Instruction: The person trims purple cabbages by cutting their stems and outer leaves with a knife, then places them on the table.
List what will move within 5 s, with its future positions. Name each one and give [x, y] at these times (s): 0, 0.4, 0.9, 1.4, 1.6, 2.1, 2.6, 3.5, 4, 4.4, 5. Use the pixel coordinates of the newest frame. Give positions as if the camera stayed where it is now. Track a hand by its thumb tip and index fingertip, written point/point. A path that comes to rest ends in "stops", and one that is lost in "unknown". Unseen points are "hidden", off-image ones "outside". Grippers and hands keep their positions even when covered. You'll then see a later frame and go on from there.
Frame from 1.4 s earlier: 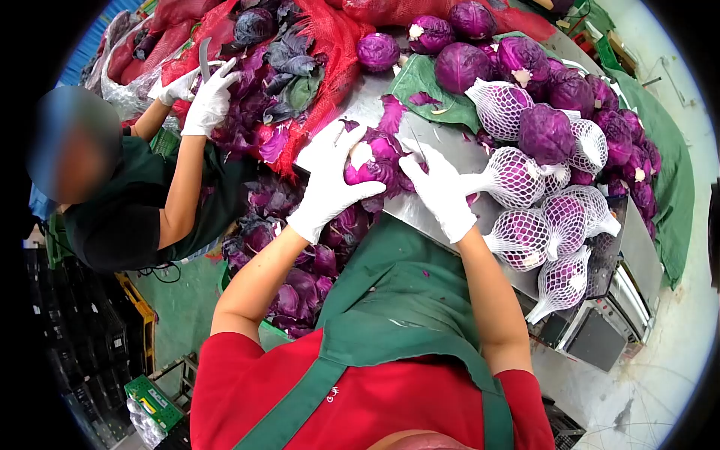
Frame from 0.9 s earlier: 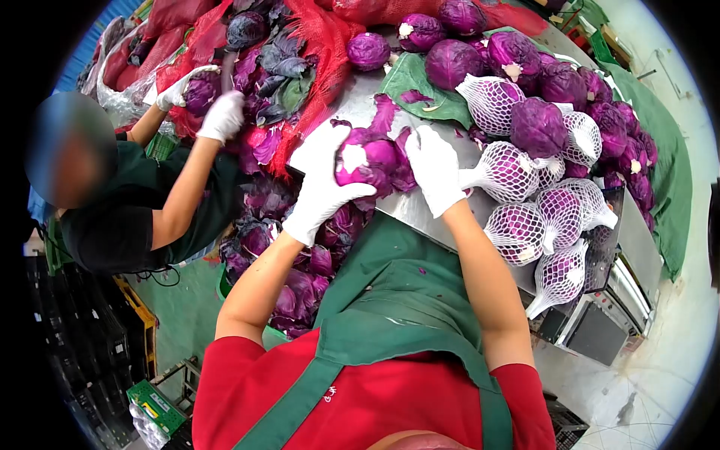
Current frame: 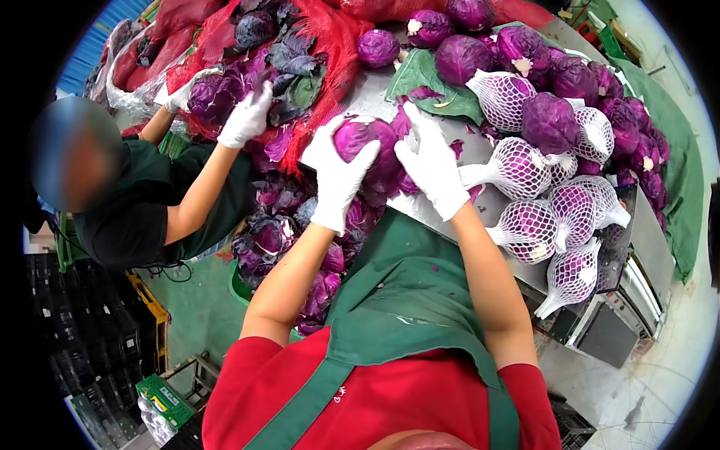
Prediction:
purple cabbage: [366, 148] [355, 158] [342, 160] [325, 161] [311, 162] [313, 159] [432, 164] [479, 96] [599, 29] [557, 43] [573, 32]
knife with wooden handle: hidden [418, 117] [432, 138] [434, 168] [409, 177] [440, 206] [460, 203] [526, 274] [590, 269] [584, 244] [523, 244]
bunch of loose purple cabbage leaves: [402, 157] [402, 157] [400, 159] [393, 157] [382, 152] [353, 182] [353, 182] hidden hidden hidden hidden
left hand: [375, 147]/[335, 120] [352, 173]/[323, 131] [322, 157]/[311, 137] [286, 155]/[326, 140] [279, 160]/[317, 143] [272, 157]/[315, 139] [437, 206]/[409, 134] [467, 79]/[453, 66] [601, 51]/[600, 10] [570, 44]/[559, 25] [502, 110]/[501, 95]
right hand: [399, 145]/[414, 105] [416, 134]/[412, 130] [414, 141]/[406, 131] [421, 150]/[415, 133] [399, 160]/[397, 138] [426, 187]/[408, 179] [463, 172]/[456, 162] [515, 275]/[492, 260] [578, 282]/[559, 262] [577, 252]/[548, 236] [524, 273]/[490, 244]

